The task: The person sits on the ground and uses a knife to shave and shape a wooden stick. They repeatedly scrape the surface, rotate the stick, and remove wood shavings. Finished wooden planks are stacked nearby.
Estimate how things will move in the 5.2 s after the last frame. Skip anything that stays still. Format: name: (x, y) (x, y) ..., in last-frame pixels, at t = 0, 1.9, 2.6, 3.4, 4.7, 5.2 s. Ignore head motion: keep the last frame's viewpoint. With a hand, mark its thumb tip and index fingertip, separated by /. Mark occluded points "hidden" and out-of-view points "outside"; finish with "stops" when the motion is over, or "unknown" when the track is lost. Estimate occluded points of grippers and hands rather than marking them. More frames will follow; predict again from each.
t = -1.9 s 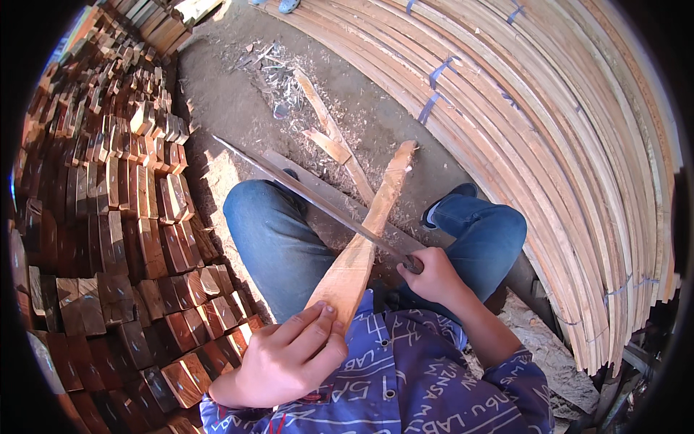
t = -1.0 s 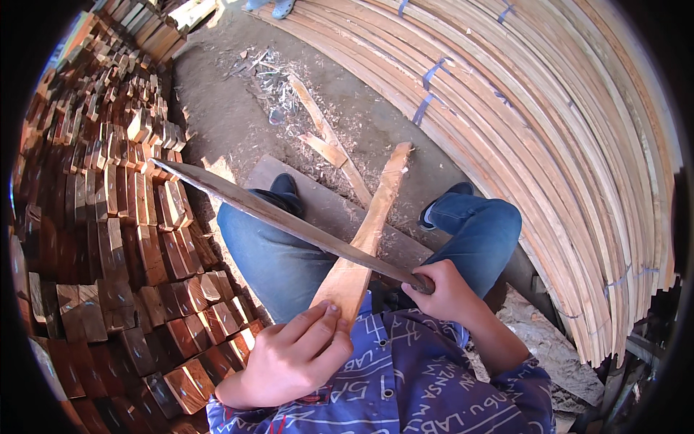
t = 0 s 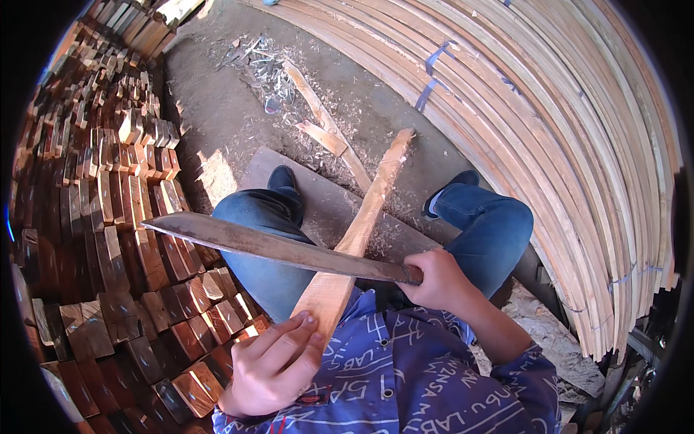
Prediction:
long steel knife with wooden handle: (291, 252) (296, 188) (260, 203) (258, 205) (328, 171) (310, 172)
carved paddle-shaped wooden stick: (358, 233) (333, 239) (341, 236) (337, 237) (333, 234) (332, 233)
left hand: (316, 342)/(315, 343) (266, 323)/(258, 320) (265, 318)/(259, 315) (264, 315)/(255, 313) (256, 312)/(247, 309) (253, 310)/(245, 308)
right hand: (401, 277)/(412, 272) (365, 258)/(372, 256) (357, 262)/(362, 258) (352, 268)/(357, 262) (381, 235)/(385, 231) (373, 238)/(375, 234)

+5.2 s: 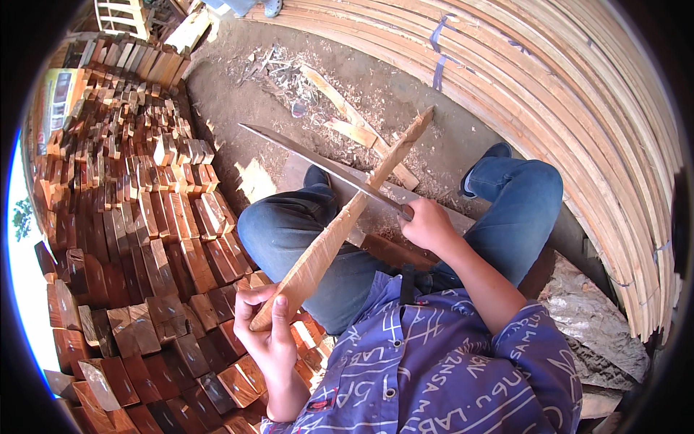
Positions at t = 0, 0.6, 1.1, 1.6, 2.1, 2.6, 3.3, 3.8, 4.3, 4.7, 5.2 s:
long steel knife with wooden handle: (331, 167) (309, 182) (339, 169) (353, 162) (303, 224) (315, 193) (352, 175) (354, 169) (357, 167) (369, 165) (396, 149)
carved paddle-shaped wooden stick: (347, 218) (344, 219) (344, 221) (348, 221) (372, 217) (353, 218) (345, 222) (340, 220) (334, 219) (334, 220) (324, 201)
left hand: (277, 296)/(272, 295) (276, 296)/(271, 296) (281, 294)/(275, 295) (297, 301)/(287, 303) (321, 317)/(317, 322) (306, 310)/(297, 315) (306, 310)/(301, 314) (300, 306)/(291, 307) (289, 299)/(275, 301) (289, 298)/(279, 295) (250, 272)/(248, 263)
right hand: (400, 222)/(403, 218) (385, 237)/(390, 232) (403, 226)/(409, 223) (415, 216)/(420, 213) (402, 276)/(413, 271) (406, 245)/(409, 240) (421, 228)/(426, 223) (419, 219)/(423, 216) (420, 216)/(427, 212) (423, 210)/(431, 210) (402, 214)/(415, 217)

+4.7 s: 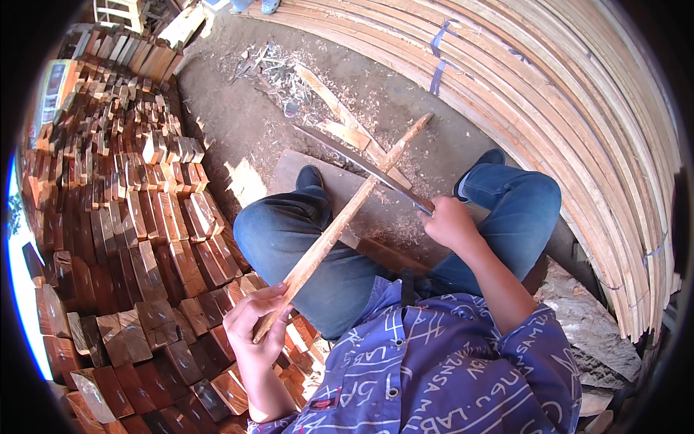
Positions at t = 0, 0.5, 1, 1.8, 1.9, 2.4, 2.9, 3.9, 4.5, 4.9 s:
long steel knife with wooden handle: (369, 167) (400, 153) (320, 175) (343, 172) (309, 181) (330, 178) (325, 171) (457, 205) (295, 191) (292, 227)
carved paddle-shaped wooden stick: (338, 225) (327, 204) (330, 205) (348, 220) (347, 220) (341, 219) (339, 217) (340, 218) (346, 228) (343, 235)
left hand: (290, 305)/(280, 303) (249, 277)/(247, 268) (237, 280)/(242, 269) (264, 310)/(247, 278) (263, 307)/(245, 278) (257, 302)/(242, 280) (253, 298)/(242, 278) (264, 294)/(249, 273) (303, 306)/(296, 301) (305, 309)/(298, 306)
right hand: (422, 215)/(430, 215) (404, 219)/(417, 223) (367, 249)/(377, 247) (385, 233)/(396, 233) (372, 242)/(386, 241) (384, 233)/(393, 231) (380, 226)/(386, 221) (442, 195)/(443, 202) (393, 254)/(410, 249) (386, 263)/(400, 261)

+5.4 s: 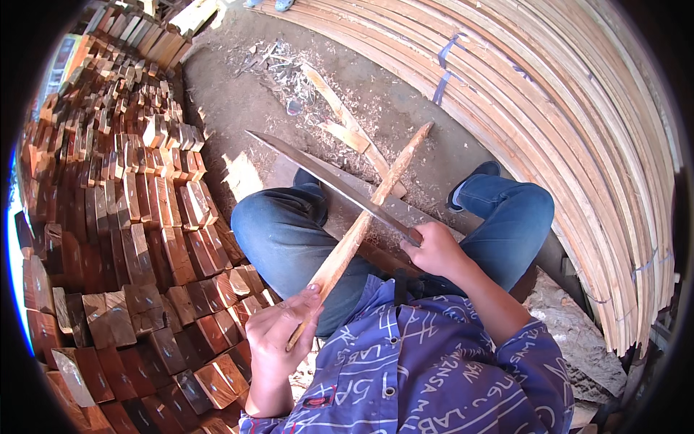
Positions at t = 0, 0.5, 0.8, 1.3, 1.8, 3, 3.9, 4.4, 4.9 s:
long steel knife with wooden handle: (338, 184) (363, 168) (353, 173) (323, 179) (313, 203) (390, 161) (270, 221) (348, 160) (367, 162)
carved paddle-shaped wooden stick: (356, 233) (355, 231) (355, 230) (349, 224) (345, 225) (347, 217) (339, 221) (343, 222) (348, 218)
left hand: (317, 309)/(315, 302) (315, 307)/(314, 298) (313, 308)/(309, 303) (298, 301)/(291, 295) (290, 297)/(286, 291) (291, 291)/(281, 288) (283, 282)/(270, 292) stops
right hand: (402, 246)/(409, 243) (412, 233)/(419, 233) (410, 232)/(416, 230) (401, 231)/(407, 231) (399, 234)/(405, 231) (390, 223)/(406, 231) (362, 261)/(371, 256) (396, 230)/(403, 232) (406, 225)/(411, 226)

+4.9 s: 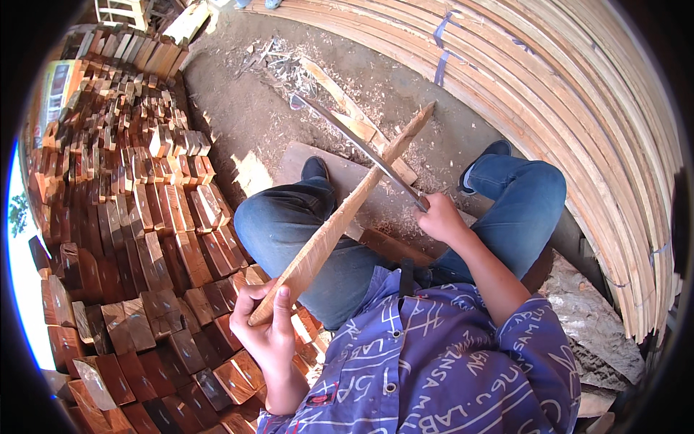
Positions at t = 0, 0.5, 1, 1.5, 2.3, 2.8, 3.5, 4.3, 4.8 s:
long steel knife with wooden handle: (369, 152) (371, 148) (341, 149) (372, 155) (424, 159) (454, 162) (448, 165) (332, 85) (308, 183)
carved paddle-shaped wooden stick: (345, 214) (357, 222) (359, 221) (323, 222) (248, 181) (240, 179) (269, 151) (270, 183) (340, 243)
left hand: (280, 285)/(276, 289) (314, 300)/(297, 307) (328, 312)/(314, 313) (311, 299)/(280, 297) (195, 176)/(187, 179) (222, 179)/(200, 143) (205, 126)/(199, 154) (237, 174)/(223, 182) (313, 285)/(297, 294)
right hand: (414, 214)/(419, 214) (423, 209)/(429, 209) (405, 246)/(415, 245) (413, 228)/(420, 228) (446, 223)/(451, 219) (466, 226)/(470, 221) (460, 230)/(466, 224) (404, 204)/(408, 201) (390, 249)/(402, 239)

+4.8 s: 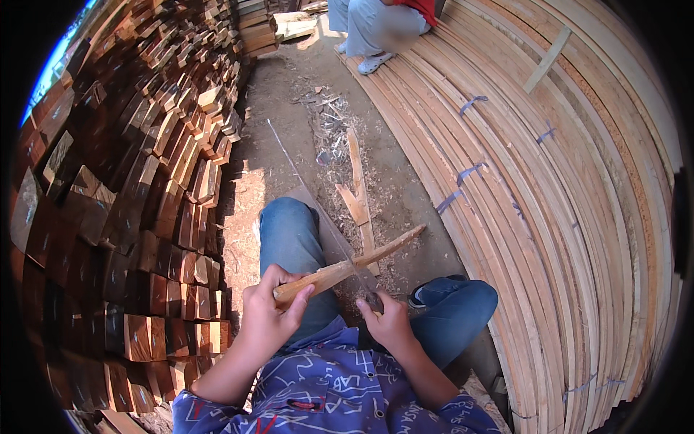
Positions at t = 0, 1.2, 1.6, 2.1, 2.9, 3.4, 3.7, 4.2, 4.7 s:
long steel knife with wooden handle: (330, 220) (335, 216) (371, 226) (305, 230) (353, 230) (360, 228) (320, 233) (340, 213) (329, 216)
carved paddle-shaped wooden stick: (349, 267) (362, 274) (361, 275) (363, 271) (362, 272) (362, 266) (361, 267) (356, 255) (346, 250)
left hand: (309, 287)/(293, 286) (328, 308)/(313, 307) (326, 310)/(312, 309) (325, 308)/(311, 306) (322, 307)/(307, 304) (307, 298)/(293, 299) (312, 301)/(296, 300) (296, 285)/(280, 283) (277, 273)/(268, 273)
right hand: (360, 300)/(370, 299) (367, 304)/(376, 302) (385, 298)/(391, 297) (360, 314)/(373, 312) (375, 309)/(383, 311) (377, 296)/(387, 301) (369, 301)/(378, 298) (362, 286)/(372, 291) (359, 284)/(364, 282)

